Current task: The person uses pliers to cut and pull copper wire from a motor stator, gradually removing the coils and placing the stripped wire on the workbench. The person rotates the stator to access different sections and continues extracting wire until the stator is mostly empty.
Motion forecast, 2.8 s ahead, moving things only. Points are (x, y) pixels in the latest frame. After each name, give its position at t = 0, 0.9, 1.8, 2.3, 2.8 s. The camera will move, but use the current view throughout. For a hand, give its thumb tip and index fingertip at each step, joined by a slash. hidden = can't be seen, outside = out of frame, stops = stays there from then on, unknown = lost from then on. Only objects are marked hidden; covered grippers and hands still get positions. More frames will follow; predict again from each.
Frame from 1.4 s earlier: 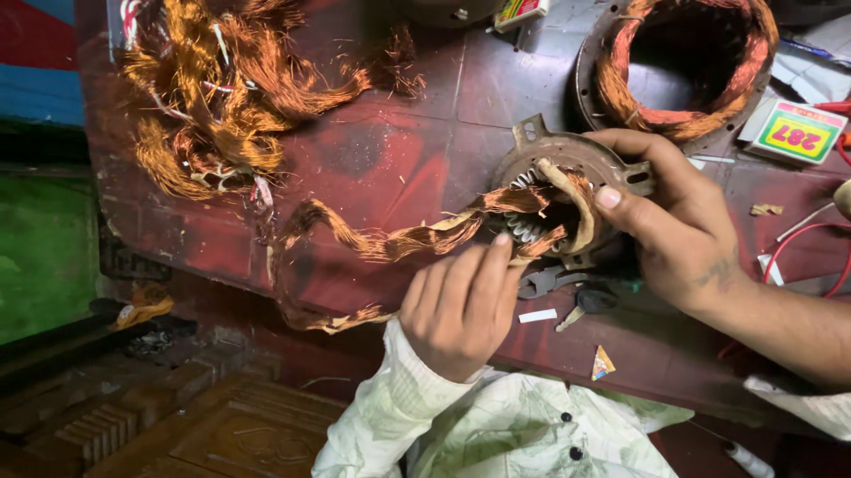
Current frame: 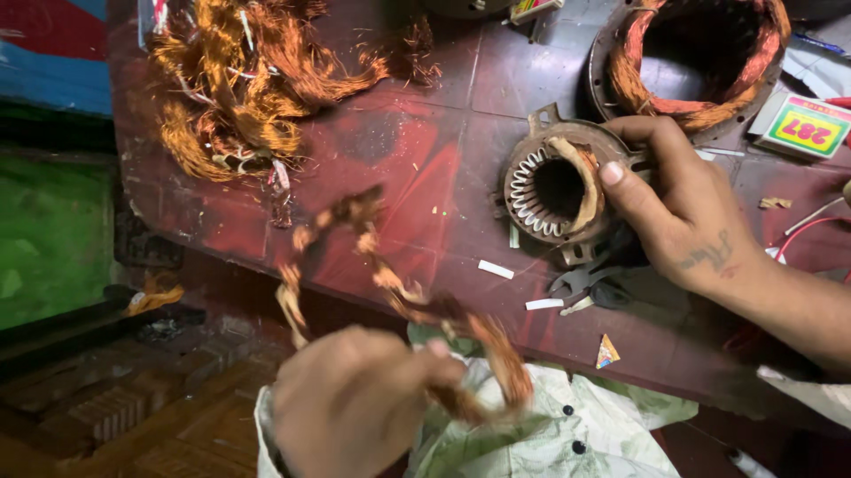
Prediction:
loop of copper wire coil: (425, 308) (505, 252) (629, 190) outside outside
small motor stator with mounting tabs: (558, 189) (574, 177) stops
left hand: (436, 343)/(442, 353) (557, 374)/(519, 357) (577, 74)/outside (650, 206)/(720, 181) (646, 228)/(687, 233)
right hand: (610, 169)/(613, 131) (699, 355)/(687, 96) outside outside unknown

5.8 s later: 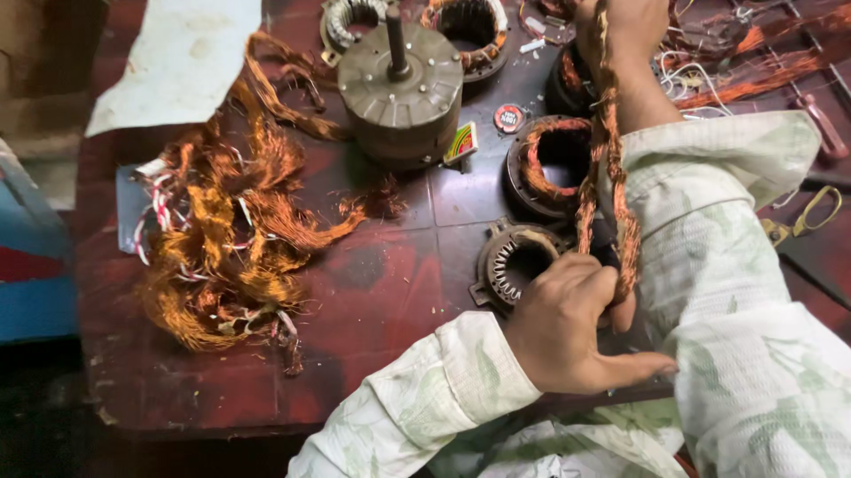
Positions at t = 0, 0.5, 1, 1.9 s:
loop of copper wire coil: (612, 166) (606, 165) (475, 150) (487, 133)
left hand: (668, 367)/(602, 326) (645, 361)/(591, 318) (458, 234)/(497, 252) (492, 244)/(537, 166)

